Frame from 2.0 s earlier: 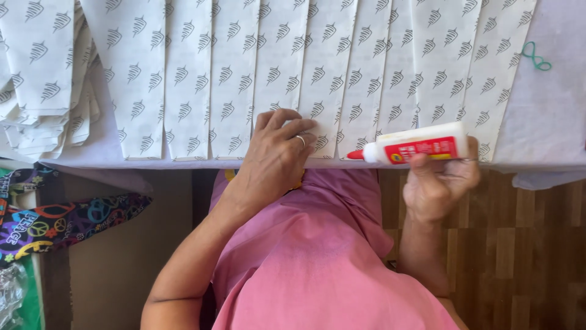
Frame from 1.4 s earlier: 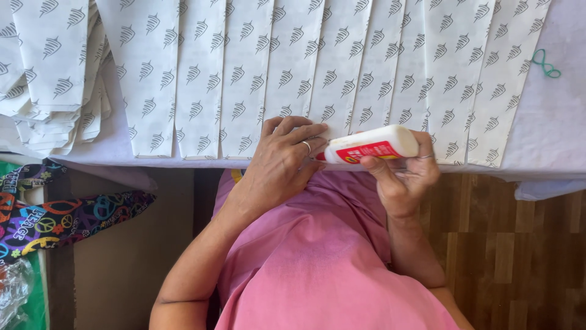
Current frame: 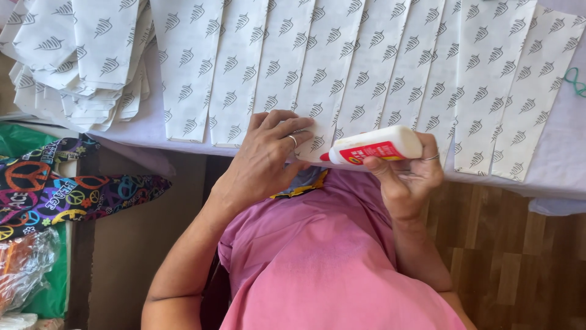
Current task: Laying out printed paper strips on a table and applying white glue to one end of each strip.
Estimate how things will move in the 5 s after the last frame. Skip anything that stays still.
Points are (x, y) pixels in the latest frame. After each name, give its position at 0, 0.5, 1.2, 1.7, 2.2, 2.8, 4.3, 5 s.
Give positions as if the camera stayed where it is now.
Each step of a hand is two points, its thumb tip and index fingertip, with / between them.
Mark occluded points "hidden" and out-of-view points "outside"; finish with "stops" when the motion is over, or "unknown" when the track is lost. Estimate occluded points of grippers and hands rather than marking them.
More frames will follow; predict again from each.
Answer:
white glue bottle with red tip: (375, 148) (384, 148) (388, 151) (334, 136) (319, 133) (301, 132) (283, 124) (277, 115)
left hand: (308, 164)/(311, 139) (309, 157)/(310, 138) (293, 137)/(312, 137) (263, 150)/(263, 135) (258, 154)/(262, 133) (249, 138)/(262, 133) (219, 146)/(220, 131) (166, 121)/(169, 116)
right hand: (368, 158)/(400, 141) (378, 157)/(410, 143) (386, 158)/(418, 146) (331, 146)/(359, 128) (316, 146)/(343, 124) (295, 144)/(323, 125) (281, 137)/(306, 114) (272, 127)/(301, 103)

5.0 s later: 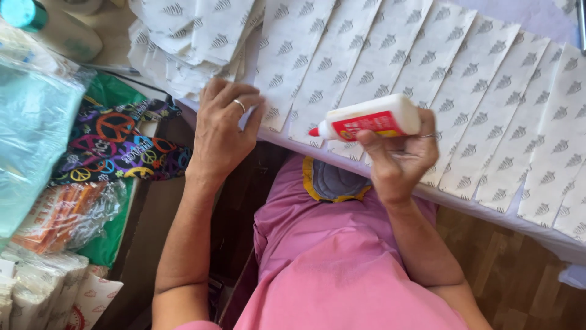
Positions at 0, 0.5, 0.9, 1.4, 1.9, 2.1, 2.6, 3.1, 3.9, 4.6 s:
white glue bottle with red tip: (368, 121) (283, 100) (316, 105) (326, 103) (292, 102) (351, 113) outside outside stops
printed paper strip: (577, 206) (577, 206) (577, 206) (577, 206) (577, 206) (577, 206) (577, 206) outside outside outside
left hand: (260, 104)/(266, 100) (252, 129)/(260, 107) (256, 129)/(261, 106) (257, 119)/(260, 105) (246, 115)/(262, 105) (246, 111)/(269, 104) (362, 105)/(375, 99) outside (585, 230)/(566, 227) (556, 221)/(571, 217)
right hand: (361, 132)/(396, 115) (276, 113)/(300, 91) (306, 118)/(329, 98) (318, 116)/(344, 97) (285, 115)/(310, 94) (346, 125)/(369, 105) outside outside outside outside

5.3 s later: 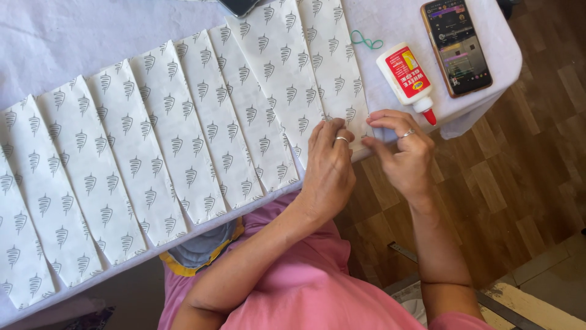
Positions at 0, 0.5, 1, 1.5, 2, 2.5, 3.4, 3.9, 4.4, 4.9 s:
printed paper strip: (287, 75) (287, 75) (287, 75) (287, 75) (287, 75) (287, 75) (292, 84) stops
left hand: (350, 151)/(352, 144) (338, 182)/(350, 177) (320, 199)/(326, 196) (316, 196)/(319, 195) (319, 199)/(324, 197) (316, 199)/(321, 198) (318, 173)/(314, 164) (317, 172)/(313, 176) (316, 169)/(309, 169) (311, 165)/(311, 164)
right hand: (361, 135)/(371, 124) (474, 38)/(474, 11) (461, 44)/(459, 18) (488, 67)/(492, 41) (491, 97)/(495, 77) (487, 89)/(487, 67) (332, 165)/(330, 157) (336, 162)/(334, 161) (327, 157)/(338, 152) (330, 151)/(335, 150)

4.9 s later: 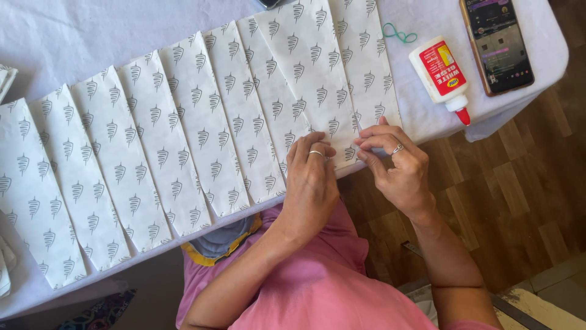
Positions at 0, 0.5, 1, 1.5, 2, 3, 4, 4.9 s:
left hand: (333, 162)/(333, 161) (336, 163)/(335, 157) (302, 188)/(304, 177) (300, 189)/(297, 187) (301, 182)/(294, 186) (297, 180)/(294, 171) (260, 208)/(252, 194) (264, 201)/(260, 203)
right hand: (354, 148)/(360, 148) (347, 152)/(358, 145) (346, 156)/(334, 150) (319, 180)/(316, 177) (315, 173)/(322, 176) (313, 171)/(313, 163) (294, 185)/(283, 180) (279, 193)/(282, 193)

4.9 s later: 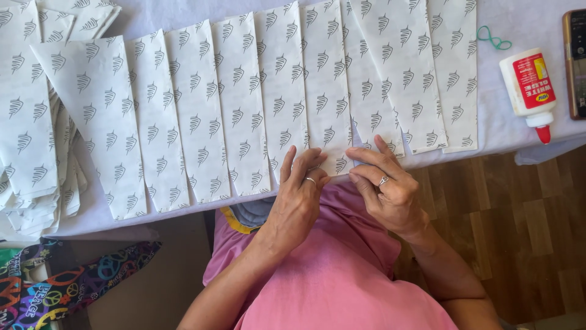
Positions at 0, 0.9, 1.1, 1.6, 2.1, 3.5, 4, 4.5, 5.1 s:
left hand: (330, 176)/(323, 178) (321, 172)/(322, 165) (333, 172)/(322, 160) (320, 178)/(327, 169) (280, 191)/(277, 177) (292, 179)/(287, 183) (290, 180)/(287, 173) (289, 177)/(285, 169) (235, 199)/(230, 193)
right hand: (349, 170)/(350, 172) (345, 165)/(348, 160) (345, 166)/(347, 160) (352, 162)/(346, 159) (315, 177)/(310, 164) (307, 172)/(316, 173) (312, 172)/(313, 164) (302, 171)/(309, 163) (294, 173)/(288, 159)

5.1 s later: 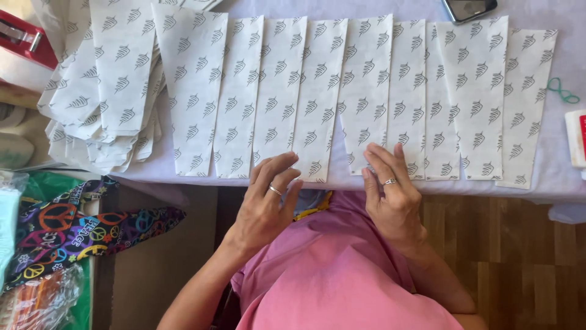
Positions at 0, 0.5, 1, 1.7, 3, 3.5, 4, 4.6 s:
left hand: (302, 179)/(302, 171) (308, 178)/(308, 172) (305, 177)/(305, 179) (309, 175)/(303, 173) (271, 183)/(265, 168) (258, 180)/(261, 176) (265, 173)/(261, 176) (256, 172)/(254, 165)
right hand: (362, 168)/(361, 153) (329, 182)/(330, 172) (332, 177)/(334, 177) (323, 171)/(336, 170) (300, 178)/(295, 170) (285, 182)/(285, 176) (282, 172)/(290, 176) (285, 171)/(284, 161)

